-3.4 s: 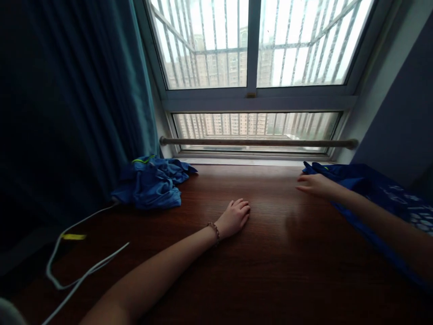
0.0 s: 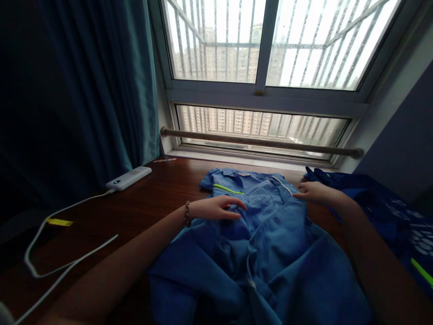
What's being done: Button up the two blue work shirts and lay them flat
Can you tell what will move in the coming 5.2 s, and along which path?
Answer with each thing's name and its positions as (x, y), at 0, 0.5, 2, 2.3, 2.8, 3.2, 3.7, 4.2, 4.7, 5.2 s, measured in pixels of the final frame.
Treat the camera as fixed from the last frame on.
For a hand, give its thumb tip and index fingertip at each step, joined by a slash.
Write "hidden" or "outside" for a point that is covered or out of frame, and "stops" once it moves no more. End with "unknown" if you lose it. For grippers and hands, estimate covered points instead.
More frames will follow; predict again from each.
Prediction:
light blue work shirt with neon stripe: (260, 242) (260, 242) (244, 232) (245, 234) (243, 230) (245, 234) stops
left hand: (240, 220)/(248, 212) (238, 222)/(241, 208) (240, 200)/(241, 197) (244, 191)/(243, 189) (243, 189)/(242, 189) (245, 190)/(243, 188) (248, 186)/(244, 187) (245, 188)/(243, 188) (244, 189)/(241, 185) (246, 188)/(240, 183)
right hand: (293, 198)/(296, 196) (291, 192)/(290, 187) (251, 192)/(251, 192) (255, 188)/(252, 192) (249, 186)/(243, 185) (250, 189)/(245, 186) (249, 189)/(245, 188) (248, 193)/(247, 191) (248, 192)/(247, 189) (248, 189)/(248, 187)

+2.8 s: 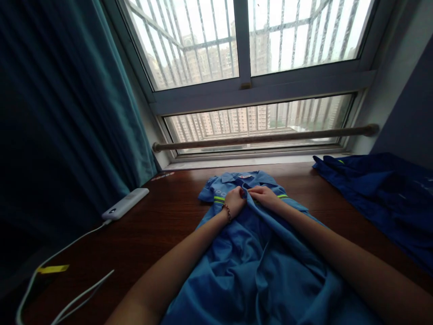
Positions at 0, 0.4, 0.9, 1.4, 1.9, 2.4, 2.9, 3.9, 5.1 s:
light blue work shirt with neon stripe: (250, 248) (253, 253) (255, 255) (256, 254) (256, 255) (256, 255) (256, 255) (256, 255) (256, 251)
left hand: (246, 196)/(244, 196) (248, 197)/(245, 195) (249, 192)/(246, 194) (247, 194)/(245, 195) (246, 195)/(242, 191) (248, 195)/(240, 190) (250, 194)/(242, 191) (251, 197)/(242, 191) (252, 203)/(247, 183)
right hand: (250, 193)/(244, 192) (253, 194)/(246, 193) (252, 195)/(247, 195) (252, 200)/(250, 198) (251, 199)/(250, 195) (250, 195)/(250, 192) (250, 199)/(252, 195) (251, 193)/(250, 192) (257, 192)/(257, 197)

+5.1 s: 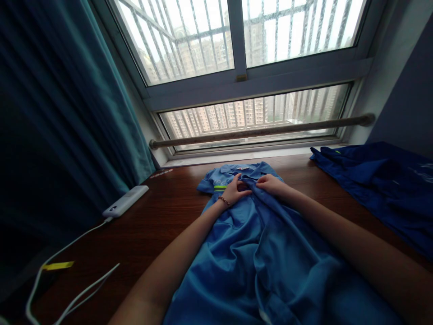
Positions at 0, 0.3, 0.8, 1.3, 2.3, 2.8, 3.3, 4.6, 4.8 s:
light blue work shirt with neon stripe: (256, 240) (256, 240) (256, 240) (257, 239) (256, 240) (256, 238) (257, 240) (255, 227) (255, 228)
left hand: (252, 195)/(245, 176) (249, 197)/(248, 175) (251, 196)/(247, 176) (257, 206)/(252, 193) (244, 215)/(244, 224) (255, 208)/(252, 204) (255, 208)/(251, 208) (251, 191)/(248, 190) (252, 190)/(245, 191)
right hand: (256, 184)/(256, 189) (258, 176)/(261, 184) (253, 196)/(259, 192) (271, 191)/(268, 193) (256, 187)/(256, 191) (266, 179)/(270, 184) (252, 190)/(258, 195) (253, 189)/(254, 191) (253, 191)/(254, 192)

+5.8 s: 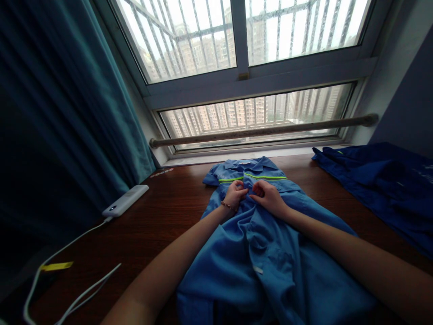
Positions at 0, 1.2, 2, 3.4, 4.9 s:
light blue work shirt with neon stripe: (258, 230) (257, 231) (265, 228) (266, 209) (266, 222)
left hand: (251, 190)/(243, 185) (254, 193)/(247, 175) (247, 226)/(254, 198) (262, 197)/(261, 195) (262, 207)/(259, 205)
right hand: (251, 196)/(254, 192) (250, 214)/(258, 207) (279, 211)/(283, 209) (263, 185)/(261, 188) (263, 205)/(262, 206)

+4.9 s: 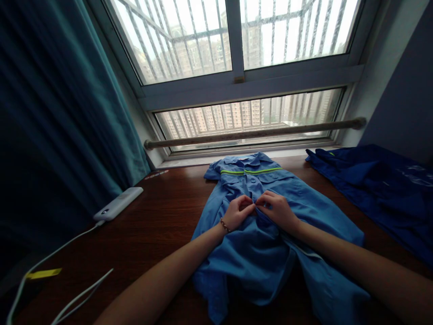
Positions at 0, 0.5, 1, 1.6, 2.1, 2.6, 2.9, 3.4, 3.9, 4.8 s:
light blue work shirt with neon stripe: (261, 222) (261, 223) (262, 223) (262, 224) (262, 226) (260, 218) (258, 214) (260, 216) (255, 202) (257, 210)
left hand: (258, 207)/(255, 206) (255, 204)/(248, 200) (255, 207)/(247, 196) (255, 208)/(246, 195) (257, 208)/(247, 197) (250, 203)/(248, 194) (243, 202)/(243, 190) (263, 231)/(260, 225) (248, 208)/(244, 206) (257, 221)/(255, 219)
right hand: (258, 205)/(257, 207) (256, 208)/(257, 205) (255, 208)/(256, 201) (258, 206)/(257, 202) (258, 207)/(257, 204) (263, 208)/(265, 204) (276, 220)/(277, 214) (265, 217)/(268, 217) (272, 195)/(270, 194) (265, 214)/(261, 216)

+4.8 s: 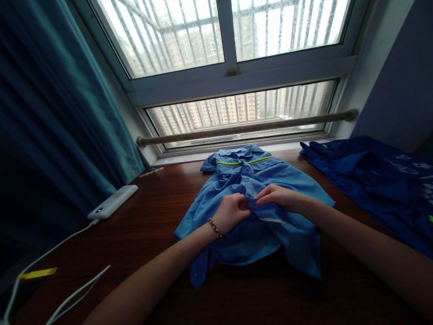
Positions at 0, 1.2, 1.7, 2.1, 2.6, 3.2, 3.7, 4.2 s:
left hand: (251, 212)/(249, 210) (256, 210)/(251, 208) (255, 206)/(249, 205) (252, 209)/(245, 199) (245, 213)/(242, 197) (248, 214)/(242, 201) (244, 201)/(240, 193) (250, 199)/(248, 196)
right hand: (258, 205)/(254, 207) (255, 201)/(259, 208) (255, 209)/(253, 207) (250, 209)/(250, 203) (246, 208)/(248, 205) (246, 203)/(250, 205) (249, 218)/(250, 204) (281, 161)/(280, 160)

